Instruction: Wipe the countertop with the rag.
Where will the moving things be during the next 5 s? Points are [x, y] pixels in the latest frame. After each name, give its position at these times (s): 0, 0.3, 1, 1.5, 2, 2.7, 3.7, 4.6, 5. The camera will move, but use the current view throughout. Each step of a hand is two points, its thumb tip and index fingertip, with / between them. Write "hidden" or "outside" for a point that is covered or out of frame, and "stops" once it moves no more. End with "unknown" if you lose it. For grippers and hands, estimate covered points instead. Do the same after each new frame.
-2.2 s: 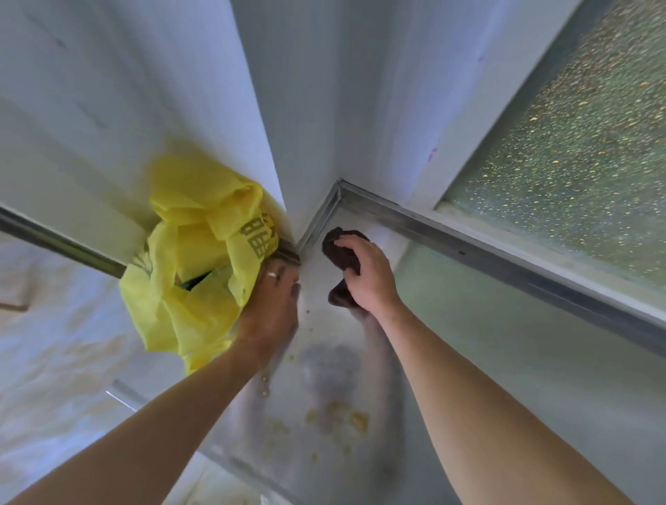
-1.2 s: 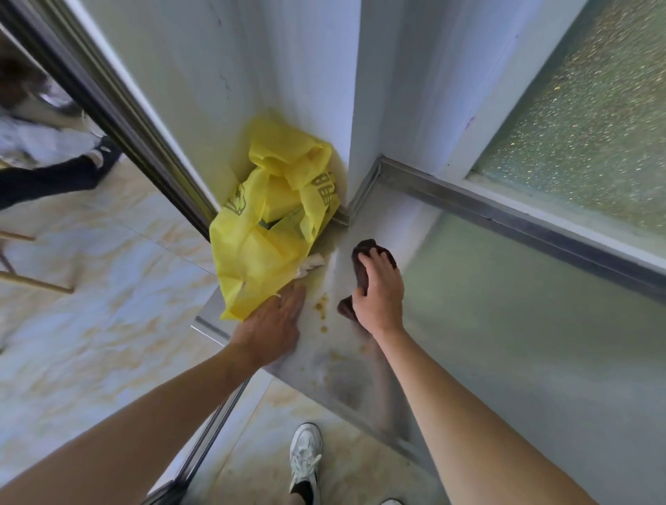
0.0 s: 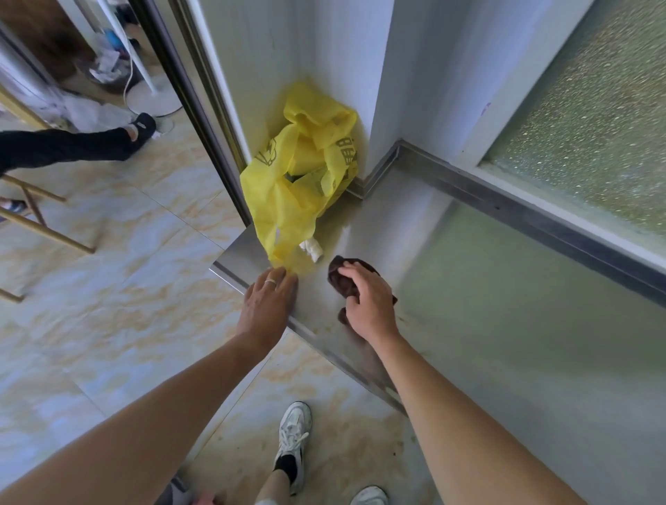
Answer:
dark brown rag: [349, 283] [324, 302] [393, 298] [358, 329] [456, 362] [416, 350] [287, 279] [309, 329] [403, 379]
left hand: [289, 301]/[293, 280] [294, 302]/[297, 281] [303, 262]/[302, 258] [312, 301]/[319, 285] [354, 355]/[369, 335] [330, 330]/[333, 317] [245, 295]/[258, 280] [282, 324]/[287, 315] [373, 347]/[368, 343]
right hand: [358, 297]/[342, 272] [335, 308]/[315, 294] [412, 302]/[404, 282] [372, 339]/[360, 326] [488, 364]/[472, 343] [412, 366]/[428, 332] [282, 292]/[292, 264] [316, 332]/[294, 318] [418, 384]/[397, 366]

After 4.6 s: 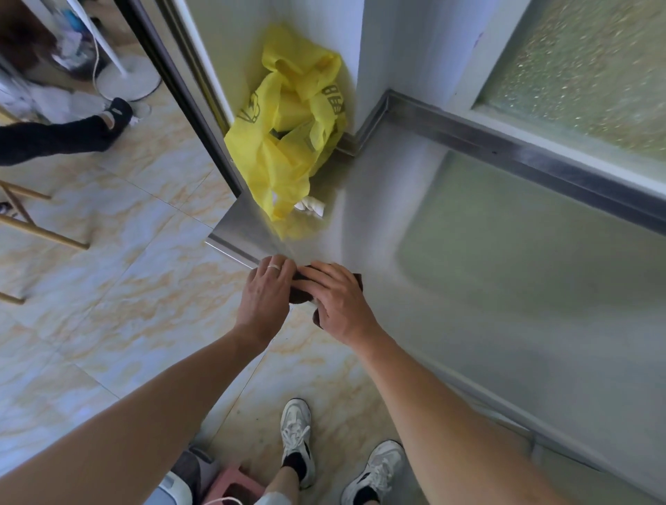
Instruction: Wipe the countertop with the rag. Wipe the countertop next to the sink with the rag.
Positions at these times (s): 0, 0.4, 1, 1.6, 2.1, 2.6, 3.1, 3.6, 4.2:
dark brown rag: [312, 291] [410, 329] [610, 359] outside outside outside hidden outside outside
left hand: [285, 289]/[289, 279] [377, 299]/[372, 297] [463, 329]/[478, 320] [591, 426]/[614, 416] outside outside unknown
right hand: [320, 293]/[296, 281] [426, 332]/[403, 317] [607, 384]/[612, 349] outside outside unknown

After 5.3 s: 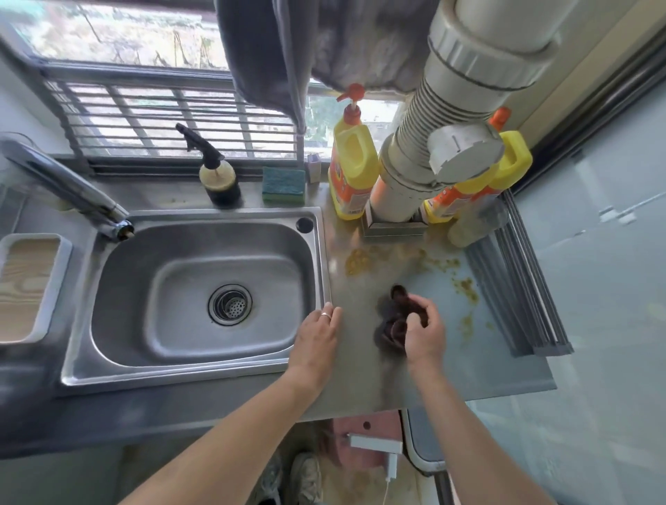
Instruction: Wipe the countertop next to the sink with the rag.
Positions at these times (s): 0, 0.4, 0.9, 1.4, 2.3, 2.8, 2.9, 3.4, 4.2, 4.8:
dark brown rag: [401, 315] [388, 271] [349, 273] [400, 351] [441, 262] [404, 284] [404, 294] [447, 324] [410, 336] [388, 379]
left hand: [330, 330]/[335, 311] [330, 331]/[338, 305] [329, 346]/[336, 296] [351, 328]/[364, 294] [384, 317]/[390, 295] [383, 313]/[391, 288] [381, 315]/[388, 289] [378, 336]/[382, 297] [358, 343]/[373, 320] [357, 357]/[373, 345]
right hand: [412, 320]/[406, 299] [388, 279]/[394, 257] [360, 283]/[341, 267] [410, 338]/[392, 338] [434, 273]/[446, 252] [415, 297]/[402, 276] [413, 310]/[400, 289] [461, 309]/[444, 309] [409, 363]/[410, 326] [401, 377]/[385, 365]

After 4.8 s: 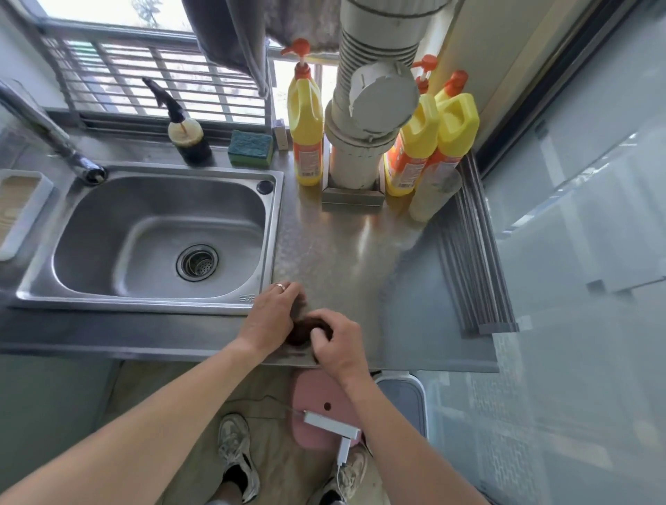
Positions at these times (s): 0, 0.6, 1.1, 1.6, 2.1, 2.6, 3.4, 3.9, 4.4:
dark brown rag: [307, 331] [419, 329] [294, 320] [260, 329] [270, 319] [317, 287] [293, 321] [429, 313] [320, 285]
left hand: [284, 309]/[301, 300] [289, 320]/[305, 304] [216, 323]/[240, 301] [213, 328]/[237, 303] [217, 324]/[237, 302] [267, 300]/[277, 291] [267, 301]/[274, 294] [277, 297]/[283, 290] [247, 311]/[257, 299]
right hand: [320, 332]/[306, 318] [415, 351]/[430, 324] [292, 347]/[299, 310] [277, 329]/[266, 315] [275, 334]/[272, 320] [335, 273]/[328, 280] [297, 336]/[286, 314] [416, 328]/[431, 305] [310, 306]/[316, 275]

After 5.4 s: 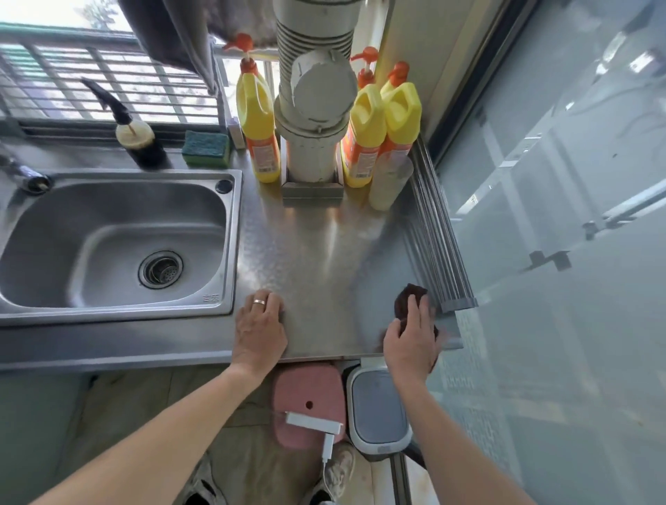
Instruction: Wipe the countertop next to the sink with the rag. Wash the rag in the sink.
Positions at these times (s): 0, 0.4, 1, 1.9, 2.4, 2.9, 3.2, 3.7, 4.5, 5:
dark brown rag: [411, 308] [317, 269] [249, 312] [259, 332] [394, 307] [200, 336] [113, 341] [72, 303] [120, 231] [118, 235]
left hand: [268, 323]/[279, 313] [218, 332]/[232, 308] [204, 328]/[217, 309] [228, 323]/[235, 313] [285, 320]/[296, 311] [179, 336]/[179, 326] [91, 357]/[86, 337] [11, 348]/[20, 330] [28, 211]/[25, 206] [50, 176]/[49, 177]
right hand: [398, 324]/[413, 300] [306, 287]/[314, 254] [252, 340]/[237, 310] [270, 341]/[249, 326] [389, 328]/[392, 304] [208, 360]/[192, 337] [118, 361]/[105, 342] [90, 292]/[77, 290] [101, 201]/[121, 218] [115, 214]/[113, 218]

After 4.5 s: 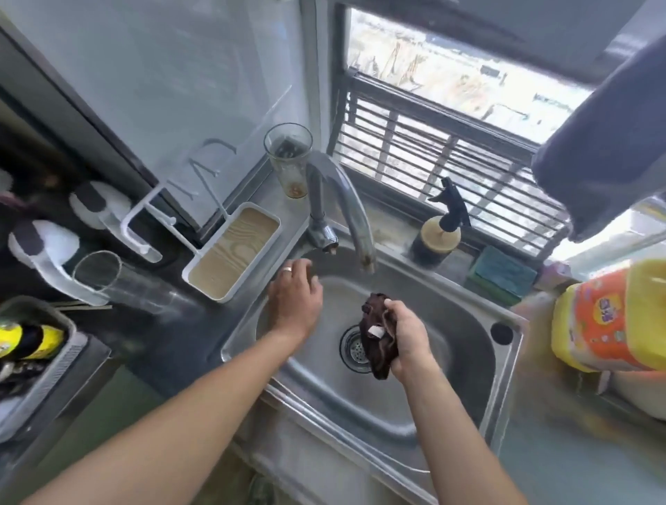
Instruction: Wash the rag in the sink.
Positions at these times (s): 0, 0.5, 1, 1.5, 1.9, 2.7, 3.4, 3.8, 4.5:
dark brown rag: [377, 333] [365, 325] [364, 330] [355, 343] [349, 346] [353, 332] [362, 325] [365, 327] [361, 332]
left hand: [315, 278]/[311, 267] [342, 243]/[341, 243] [339, 252]/[336, 251] [355, 313]/[366, 325] [344, 332]/[347, 335] [344, 312]/[346, 320] [357, 300]/[378, 312] [364, 299]/[354, 298] [348, 304]/[358, 316]
right hand: [381, 301]/[376, 308] [371, 299]/[367, 301] [369, 302]/[364, 302] [355, 326]/[371, 318] [359, 316]/[358, 326] [364, 309]/[357, 325] [380, 299]/[367, 308] [374, 306]/[365, 315] [356, 302]/[362, 317]

